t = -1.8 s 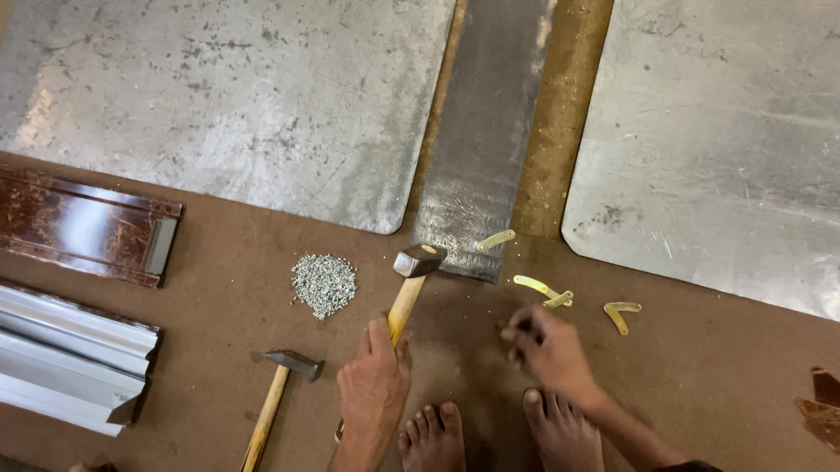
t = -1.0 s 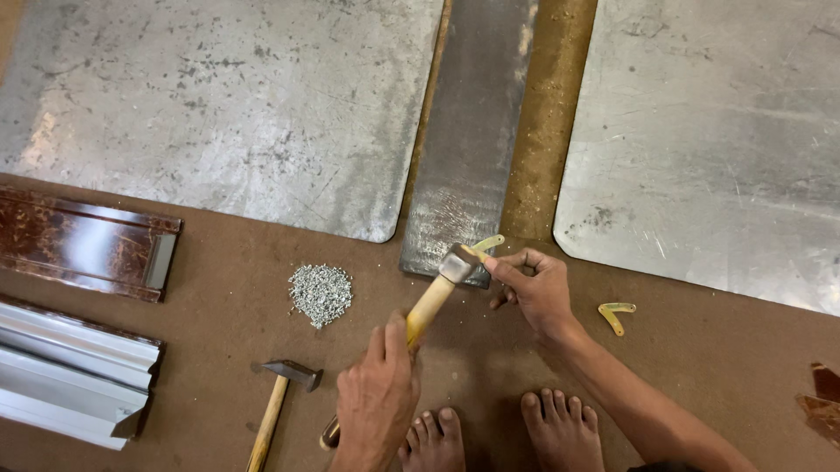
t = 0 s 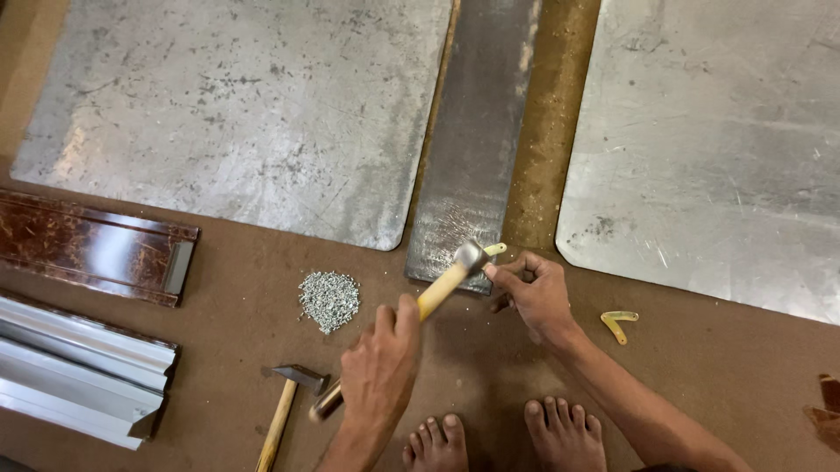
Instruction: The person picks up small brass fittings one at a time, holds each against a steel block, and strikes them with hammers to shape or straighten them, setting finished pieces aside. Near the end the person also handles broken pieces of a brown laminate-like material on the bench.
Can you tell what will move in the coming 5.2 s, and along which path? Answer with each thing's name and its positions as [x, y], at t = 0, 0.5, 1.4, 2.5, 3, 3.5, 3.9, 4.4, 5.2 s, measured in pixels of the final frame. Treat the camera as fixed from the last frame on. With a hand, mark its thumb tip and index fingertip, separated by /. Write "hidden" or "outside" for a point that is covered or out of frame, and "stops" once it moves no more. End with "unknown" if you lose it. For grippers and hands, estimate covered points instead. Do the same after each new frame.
large cross-peen hammer with yellow wooden handle: [438, 291] [440, 294] [428, 297] [393, 376] [388, 389] stops
brass two-link folding stay: [491, 253] [489, 252] [486, 253] [483, 295] [423, 327] [442, 282] [446, 274] [438, 218] [438, 218]
brass two-link folding stay: [616, 321] [616, 321] [616, 321] [616, 321] [617, 321] [618, 321] [618, 320] [506, 341] [443, 273]
left hand: [409, 327]/[397, 305] [430, 320]/[415, 303] [426, 320]/[412, 297] [400, 389]/[380, 368] [416, 332]/[423, 308] [436, 271]/[436, 266] [436, 276]/[428, 265] [489, 341]/[493, 320] [468, 307]/[477, 296]
right hand: [493, 269]/[503, 279] [491, 268]/[504, 279] [491, 268]/[506, 280] [493, 316]/[496, 320] [603, 330]/[605, 305] [605, 315]/[600, 280] [622, 332]/[632, 307] [521, 340]/[522, 336] [556, 326]/[560, 319]

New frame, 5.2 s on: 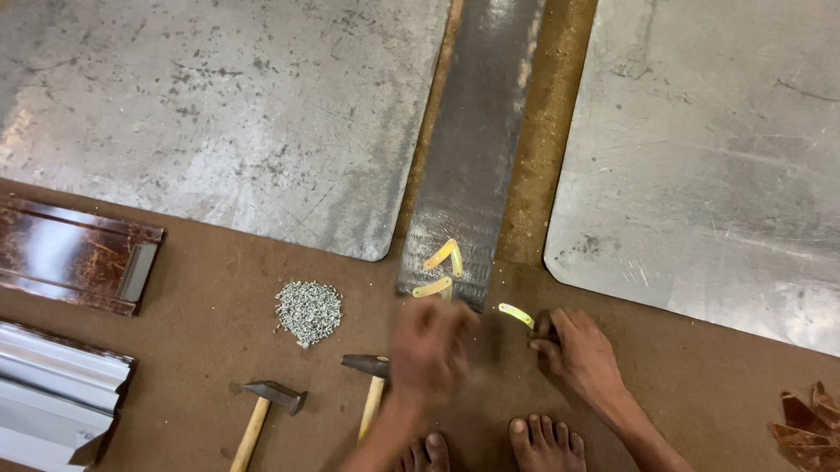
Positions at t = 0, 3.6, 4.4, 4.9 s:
large cross-peen hammer with yellow wooden handle: [371, 406] [371, 406] [368, 364] [433, 186]
brass two-link folding stay: [436, 290] [447, 234] stops
brass two-link folding stay: [520, 316] [463, 171] stops
dark steel punch: hidden hidden [482, 142] [467, 161]
left hand: [457, 324]/[468, 313] [217, 469]/[211, 465] [373, 364]/[348, 344] [406, 244]/[393, 213]
right hand: [538, 343]/[543, 335] [363, 327]/[356, 295] [472, 157]/[475, 141] [466, 168]/[465, 158]

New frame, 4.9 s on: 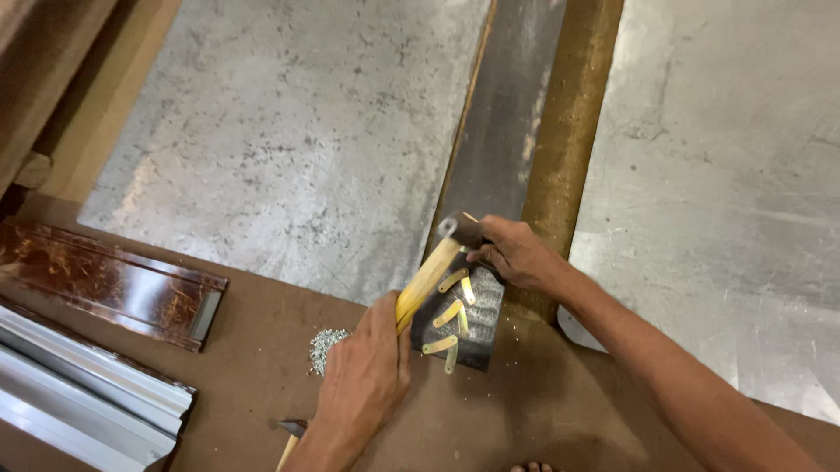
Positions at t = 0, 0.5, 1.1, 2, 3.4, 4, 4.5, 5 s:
large cross-peen hammer with yellow wooden handle: [424, 281] [429, 286] [365, 333] [365, 364] outside [369, 434] stops
dark steel punch: [478, 239] [481, 244] [479, 258] [475, 280] [463, 339] [400, 459] outside hidden
left hand: [405, 330]/[394, 299] [398, 342]/[395, 316] [353, 375]/[329, 335] [352, 419]/[337, 378] outside/[409, 461] [401, 459]/[389, 426] outside outside/[292, 471]
right hand: [476, 245]/[476, 235] [481, 240]/[470, 227] [487, 264]/[473, 245] [469, 292]/[470, 280] [471, 341]/[453, 322] [426, 435]/[420, 423] unknown

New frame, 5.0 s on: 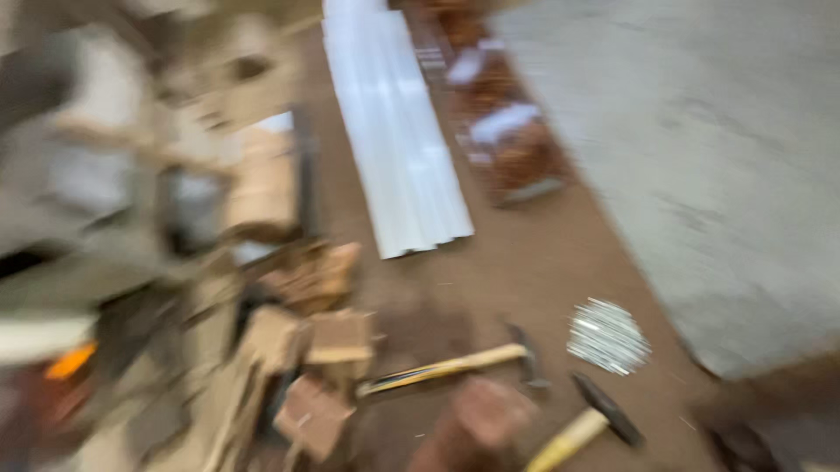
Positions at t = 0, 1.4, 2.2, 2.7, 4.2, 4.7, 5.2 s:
large cross-peen hammer with yellow wooden handle: [567, 442] [567, 442] [567, 442] [567, 442] outside outside outside
left hand: [512, 400]/[517, 395] outside outside [581, 341]/[595, 332] outside outside/[681, 471] [660, 459]/[691, 435]
right hand: [684, 461]/[692, 440] outside outside outside outside outside outside

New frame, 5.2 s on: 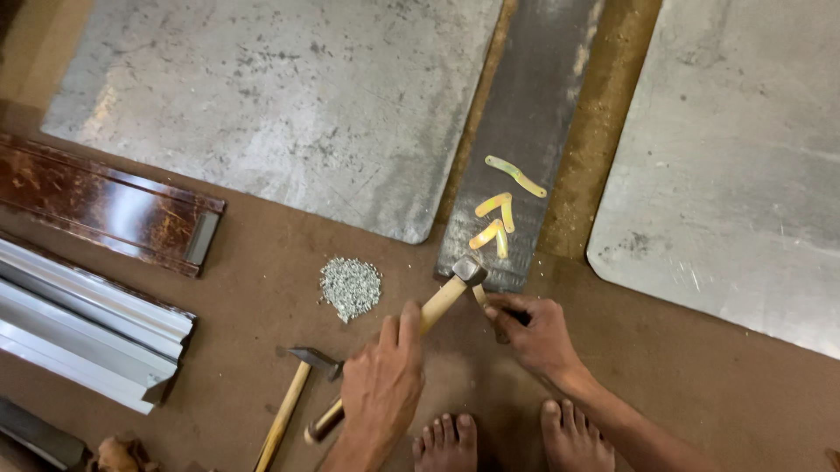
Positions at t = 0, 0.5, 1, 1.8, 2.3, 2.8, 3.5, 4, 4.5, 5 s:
large cross-peen hammer with yellow wooden handle: [437, 305] [431, 328] [452, 305] [301, 296] [411, 368] [436, 376] [436, 376] [415, 379] [430, 314] [448, 309]
brass two-link folding stay: [484, 303] [487, 305] [491, 307] [508, 381] [498, 315] [487, 307] [491, 301] [485, 301] [489, 310] [494, 325]
left hand: [407, 347]/[408, 311] [436, 342]/[423, 327] [422, 334]/[418, 319] [405, 223]/[400, 240] [395, 387]/[377, 376] [343, 302]/[342, 296] [444, 321]/[436, 303] [422, 403]/[401, 387] [418, 343]/[404, 332] [402, 338]/[408, 299]
right hand: [493, 313]/[488, 307] [490, 311]/[486, 302] [489, 308]/[492, 311] [509, 368]/[490, 362] [503, 322]/[496, 320] [494, 317]/[489, 305] [500, 313]/[494, 306] [492, 311]/[487, 304] stops

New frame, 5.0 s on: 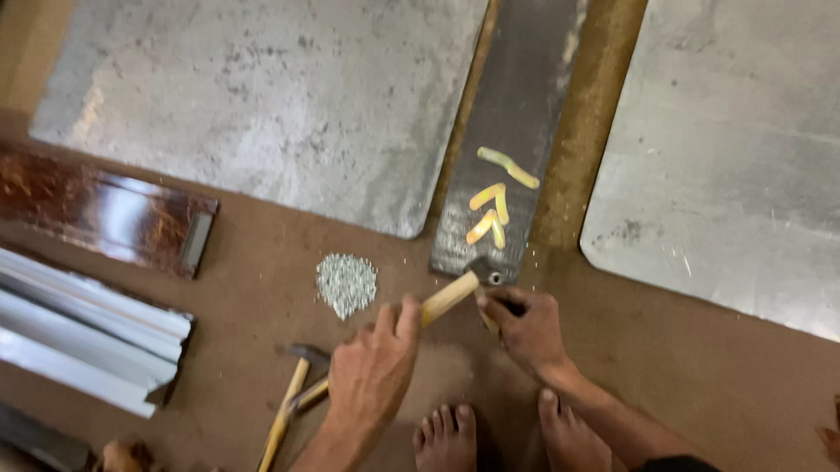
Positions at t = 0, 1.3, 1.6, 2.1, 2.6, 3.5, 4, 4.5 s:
large cross-peen hammer with yellow wooden handle: [444, 300] [390, 374] [390, 374] [390, 374] [390, 374] [390, 374] [398, 366] [421, 326]
brass two-link folding stay: [488, 227] [488, 227] [488, 227] [546, 278] [522, 303] [498, 338] [484, 291] [488, 297]
brass two-link folding stay: [488, 315] [515, 321] [552, 317] stops
left hand: [399, 331]/[404, 292] [472, 336]/[470, 311] [364, 296]/[357, 280] [349, 294]/[345, 287] [468, 277]/[466, 268] [429, 354]/[421, 327] [406, 387]/[384, 357] [424, 350]/[406, 317]
right hand: [482, 300]/[480, 300] [551, 303]/[544, 294] [548, 255]/[569, 212] [559, 279]/[554, 271] [532, 297]/[531, 291] [506, 347]/[501, 331] [493, 312]/[484, 296] [489, 307]/[487, 315]

